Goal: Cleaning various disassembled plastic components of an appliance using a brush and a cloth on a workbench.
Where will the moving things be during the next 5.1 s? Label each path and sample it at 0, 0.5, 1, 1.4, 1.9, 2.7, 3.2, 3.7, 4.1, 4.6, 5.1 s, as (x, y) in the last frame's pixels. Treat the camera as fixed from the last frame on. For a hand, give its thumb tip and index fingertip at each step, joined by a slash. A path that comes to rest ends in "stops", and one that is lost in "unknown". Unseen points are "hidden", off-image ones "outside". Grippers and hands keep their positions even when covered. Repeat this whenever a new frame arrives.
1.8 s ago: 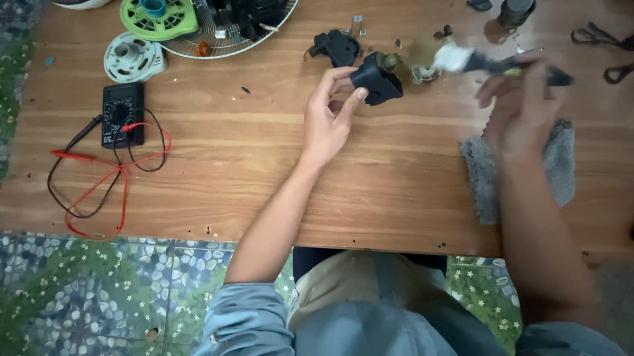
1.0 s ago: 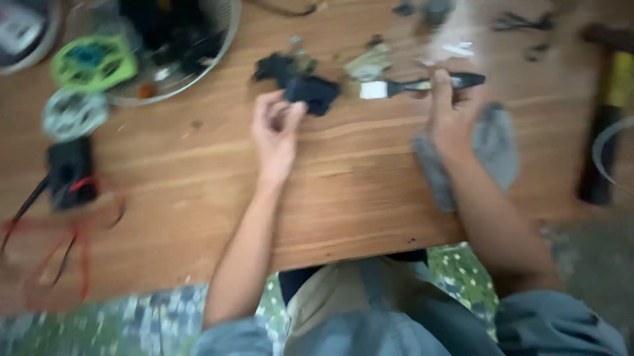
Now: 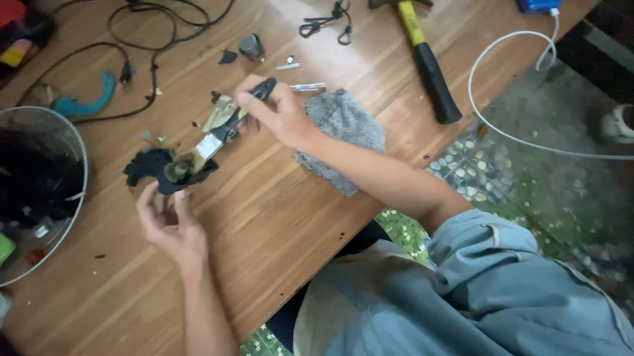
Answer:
dark blue plastic housing: (185, 174) (181, 177) (178, 173) (178, 175) (174, 175) (172, 177) (167, 177) (165, 177) (154, 175) (161, 174) (174, 167)
black-handled paintbrush: (227, 130) (223, 133) (231, 131) (241, 131) (235, 132) (242, 131) (230, 135) (229, 130) (217, 143) (231, 149) (238, 153)
left hand: (178, 193)/(154, 186) (177, 193)/(157, 184) (176, 190)/(156, 178) (178, 192)/(157, 180) (175, 194)/(151, 183) (175, 192)/(149, 182) (168, 195)/(142, 185) (169, 195)/(144, 185) (160, 191)/(150, 195) (162, 190)/(151, 194) (177, 185)/(164, 189)
right hand: (236, 98)/(230, 103) (232, 99)/(228, 108) (245, 105)/(241, 111) (248, 115)/(246, 114) (243, 112)/(243, 112) (246, 114)/(247, 112) (240, 117)/(240, 119) (247, 120)/(243, 117) (240, 132)/(234, 130) (239, 141)/(238, 142) (245, 141)/(243, 145)

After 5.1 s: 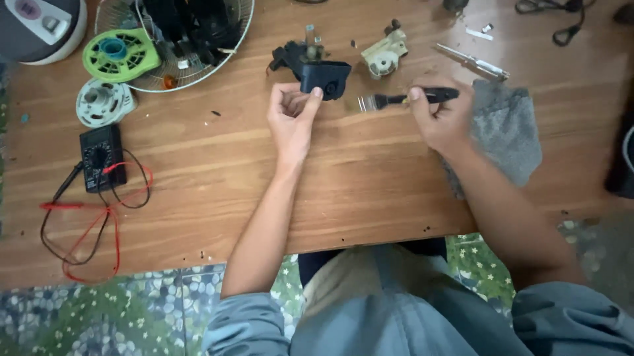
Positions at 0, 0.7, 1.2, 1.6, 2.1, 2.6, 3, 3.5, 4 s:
black-handled paintbrush: (399, 99) (397, 92) (407, 93) (416, 93) (411, 83) (403, 92) (412, 81) (430, 74) (423, 59)
right hand: (416, 91)/(409, 94) (416, 90)/(410, 92) (428, 86)/(418, 88) (439, 93)/(425, 90) (417, 93)/(416, 92) (414, 100)/(414, 93) (423, 86)/(422, 81) (457, 79)/(453, 70) (444, 62)/(440, 53)

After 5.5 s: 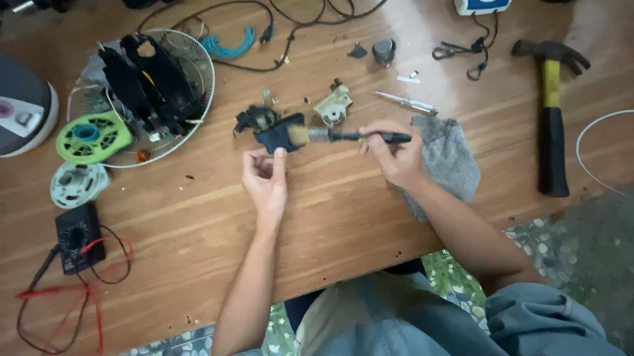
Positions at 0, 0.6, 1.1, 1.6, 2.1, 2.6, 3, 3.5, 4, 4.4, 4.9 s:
dark blue plastic housing: (280, 133) (285, 138) (286, 136) (294, 134) (287, 135) (284, 133) (279, 133) (282, 134) (281, 133) (279, 133) (276, 130)
black-handled paintbrush: (350, 136) (365, 118) (358, 118) (362, 115) (353, 125) (349, 133) (358, 119) (359, 119) (353, 123) (346, 138) (348, 115)
right hand: (370, 135)/(362, 133) (378, 122)/(374, 120) (372, 123)/(366, 120) (377, 122)/(375, 113) (366, 129)/(365, 118) (367, 125)/(364, 122) (370, 125)/(365, 120) (367, 126)/(363, 123) (360, 129)/(358, 120) (355, 141)/(353, 136) (359, 133)/(357, 126)

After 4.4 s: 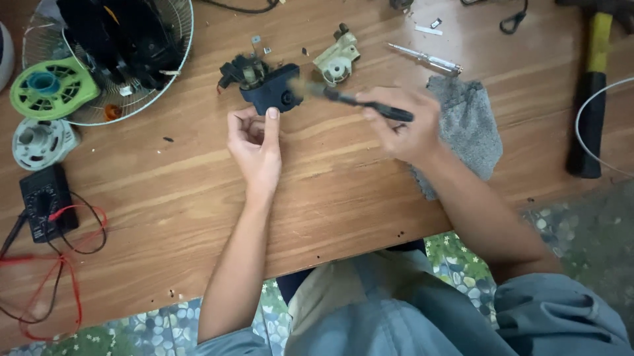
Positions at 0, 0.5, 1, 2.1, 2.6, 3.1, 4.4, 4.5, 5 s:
black-handled paintbrush: (353, 101) (358, 72) (354, 76) (338, 91) (338, 99) (337, 101) (354, 95) (346, 98) (361, 84)
right hand: (364, 105)/(361, 98) (370, 96)/(368, 86) (373, 96)/(371, 88) (365, 90)/(363, 88) (360, 97)/(362, 97) (369, 102)/(363, 100) (375, 100)/(366, 92) (373, 101)/(368, 96) (381, 91)/(372, 87)

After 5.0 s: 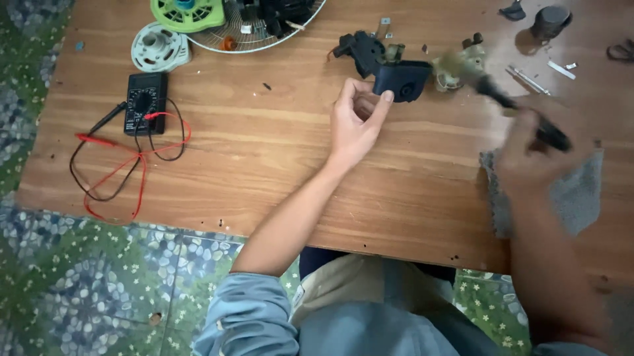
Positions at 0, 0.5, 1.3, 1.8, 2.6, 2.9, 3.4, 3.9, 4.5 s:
dark blue plastic housing: (401, 80) (402, 80) (393, 77) (390, 78) (397, 83) (411, 90) (395, 102) (395, 103) (406, 92)
black-handled paintbrush: (503, 100) (507, 105) (488, 100) (475, 106) (464, 105) (483, 103) (496, 99) (498, 115) (488, 105)
left hand: (389, 98)/(375, 96) (388, 97)/(375, 94) (384, 94)/(371, 92) (383, 95)/(369, 92) (390, 99)/(375, 95) (393, 106)/(386, 89) (375, 100)/(375, 99) (375, 104)/(374, 98) (397, 109)/(391, 97)
right hand: (521, 115)/(516, 107) (521, 124)/(525, 110) (506, 112)/(504, 98) (492, 108)/(493, 104) (495, 119)/(495, 115) (503, 120)/(498, 115) (511, 116)/(507, 110) (519, 132)/(511, 124) (534, 114)/(533, 109)

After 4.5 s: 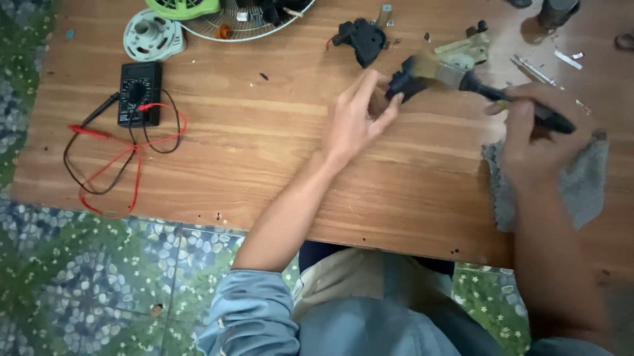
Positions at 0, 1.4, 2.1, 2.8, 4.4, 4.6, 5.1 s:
black-handled paintbrush: (491, 94) (467, 87) (489, 90) (468, 90) (494, 93) (481, 99) (523, 102)
right hand: (540, 103)/(539, 97) (505, 111)/(505, 95) (521, 109)/(515, 97) (546, 139)/(555, 117) (476, 130)/(478, 128) (487, 122)/(481, 119) (507, 132)/(504, 118)

